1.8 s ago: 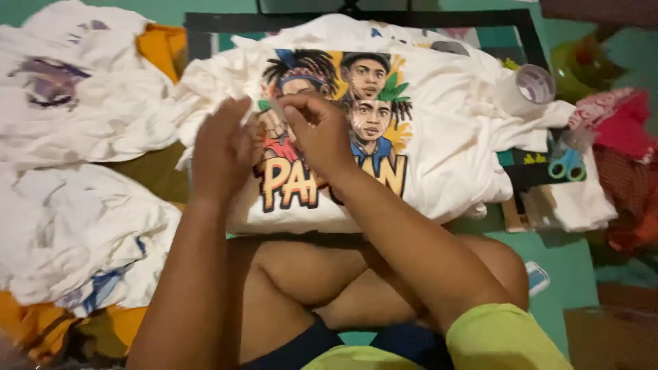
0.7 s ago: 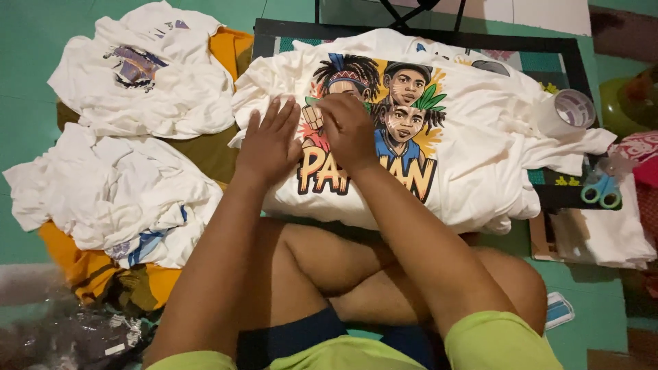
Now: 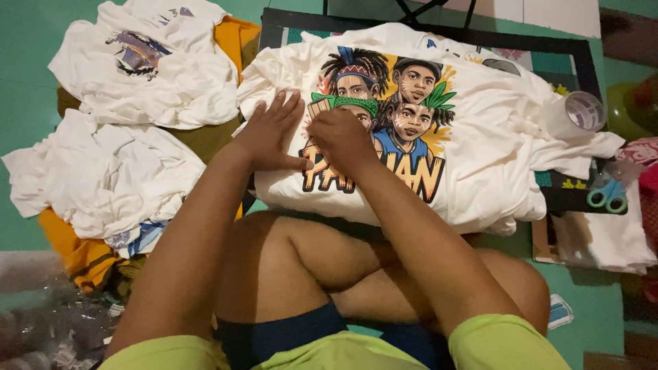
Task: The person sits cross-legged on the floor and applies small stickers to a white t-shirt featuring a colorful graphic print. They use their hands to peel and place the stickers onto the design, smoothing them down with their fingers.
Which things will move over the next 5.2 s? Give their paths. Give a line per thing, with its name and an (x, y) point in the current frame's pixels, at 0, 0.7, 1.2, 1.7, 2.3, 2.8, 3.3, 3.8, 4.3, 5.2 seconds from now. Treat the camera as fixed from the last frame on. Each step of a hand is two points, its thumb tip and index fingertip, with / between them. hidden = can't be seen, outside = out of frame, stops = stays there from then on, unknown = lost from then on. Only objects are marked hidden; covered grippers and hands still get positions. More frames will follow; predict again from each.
small piece of clear tape: (337, 97) (358, 96) (352, 92) (312, 107) (329, 107) (363, 89) (360, 93) (329, 113) (331, 111) (335, 109)
left hand: (315, 167)/(304, 103) (279, 103)/(287, 90) (239, 99)/(256, 109) (318, 162)/(300, 103) (320, 175)/(301, 105) (209, 106)/(195, 87) (265, 118)/(275, 135) (341, 161)/(318, 100) (339, 163)/(315, 98) (344, 162)/(316, 99)
right hand: (312, 135)/(312, 134) (362, 95)/(357, 90) (356, 94)/(351, 89) (319, 115)/(313, 108) (336, 108)/(326, 105) (370, 85)/(366, 84) (368, 89)/(363, 86) (336, 114)/(329, 109) (332, 125)/(325, 130) (337, 105)/(338, 106)

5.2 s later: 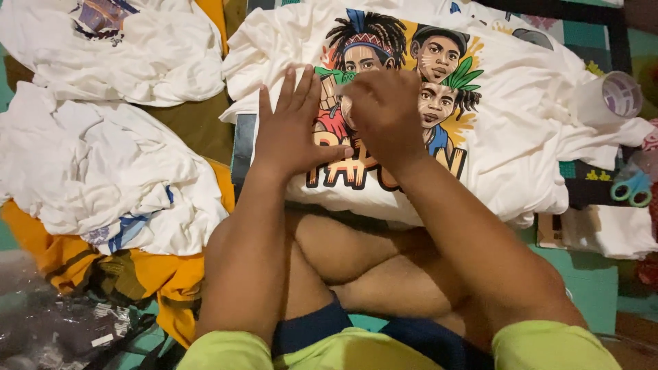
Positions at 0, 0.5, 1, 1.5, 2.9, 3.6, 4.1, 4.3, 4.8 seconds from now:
small piece of clear tape: (344, 92) (351, 89) (358, 87) (364, 84) (343, 97) (344, 97) (358, 90) (343, 99) (340, 99)
left hand: (351, 152)/(319, 77) (348, 151)/(317, 77) (349, 150)/(316, 76) (344, 128)/(327, 76) (343, 139)/(332, 74) stops
right hand: (347, 88)/(348, 89) (333, 129)/(324, 125) (337, 112)/(332, 117) (368, 83)/(363, 77) (352, 103)/(344, 99) (346, 97)/(340, 87) (361, 81)/(363, 86) (359, 103)/(352, 115) (350, 100)/(343, 99)

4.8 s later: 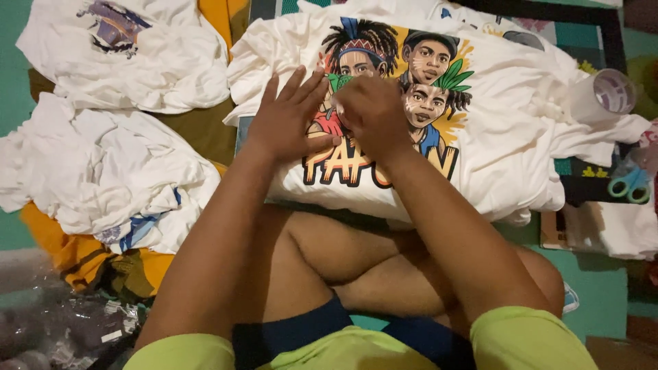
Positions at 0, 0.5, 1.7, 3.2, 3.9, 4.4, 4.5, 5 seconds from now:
small piece of clear tape: (335, 101) (336, 103) hidden (344, 101) (344, 101) (344, 101) (340, 106) (365, 85)
left hand: (338, 141)/(327, 80) (336, 143)/(328, 82) (338, 148)/(328, 82) (343, 152)/(327, 82) (343, 152)/(327, 83) (342, 153)/(327, 82) (343, 154)/(327, 83) (348, 130)/(332, 79)
right hand: (345, 101)/(338, 101) (339, 103)/(332, 103) (335, 110)/(337, 116) (348, 99)/(343, 97) (333, 118)/(332, 120) (348, 99)/(344, 98) (343, 116)/(345, 117) (368, 85)/(363, 77)

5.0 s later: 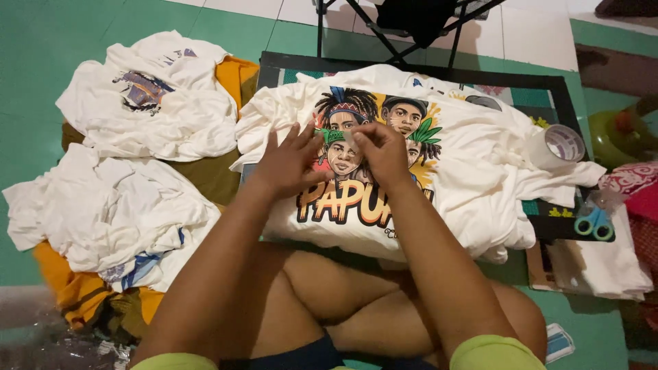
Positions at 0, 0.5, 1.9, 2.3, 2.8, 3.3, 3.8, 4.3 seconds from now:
small piece of clear tape: (350, 139) (332, 154) hidden hidden (337, 157) (337, 157) (336, 157) (353, 135)
left hand: (336, 175)/(323, 133) (340, 184)/(341, 134) (345, 195)/(339, 132) stops
right hand: (352, 138)/(348, 132) (335, 155)/(332, 157) (337, 167)/(336, 170) (333, 176)/(331, 176) (341, 158)/(339, 162) (334, 174)/(333, 175) (337, 159)/(334, 160) (357, 137)/(352, 134)

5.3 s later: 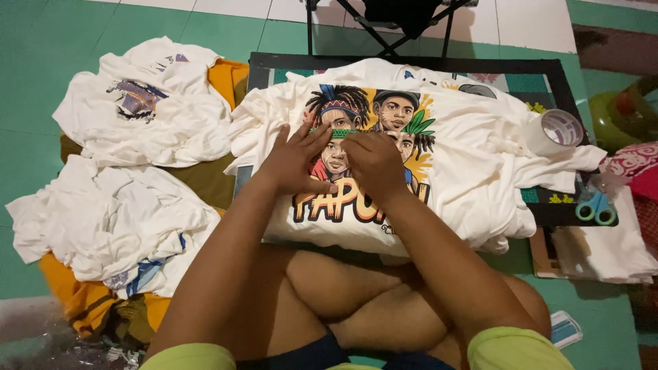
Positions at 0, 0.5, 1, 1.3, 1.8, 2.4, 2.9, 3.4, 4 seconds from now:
small piece of clear tape: (343, 146) (360, 137) (345, 150) stops
left hand: (339, 193)/(332, 129) (341, 183)/(332, 123) (348, 186)/(345, 133) stops
right hand: (344, 147)/(341, 146) (362, 133)/(360, 131) (345, 153)/(343, 153) (336, 176)/(337, 178) (343, 152)/(342, 153) (337, 173)/(337, 174) (345, 155)/(345, 159) (342, 162)/(338, 165) (346, 157)/(348, 158)

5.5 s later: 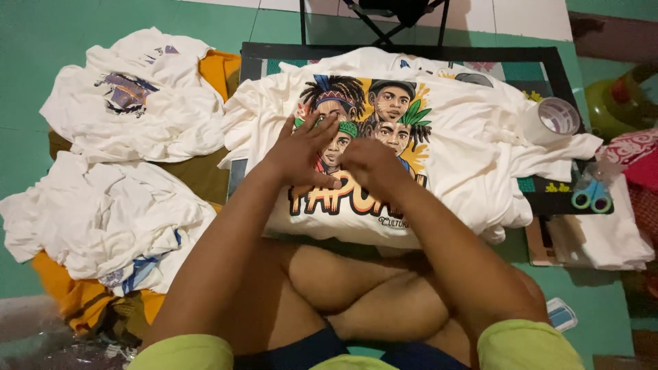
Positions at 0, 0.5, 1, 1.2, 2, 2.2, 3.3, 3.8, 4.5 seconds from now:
small piece of clear tape: hidden (368, 130) (364, 136) (363, 138) (356, 147) (356, 150) hidden hidden (379, 123)
left hand: (345, 190)/(339, 125) (361, 174)/(363, 127) (358, 179)/(354, 124) (359, 183)/(355, 122) (357, 191)/(355, 124) stops
right hand: (346, 163)/(343, 169) (375, 126)/(369, 122) (351, 163)/(345, 161) (349, 172)/(345, 168) (357, 147)/(354, 151) (358, 154)/(355, 155) (351, 178)/(349, 181) (363, 162)/(361, 165) (378, 124)/(372, 120)

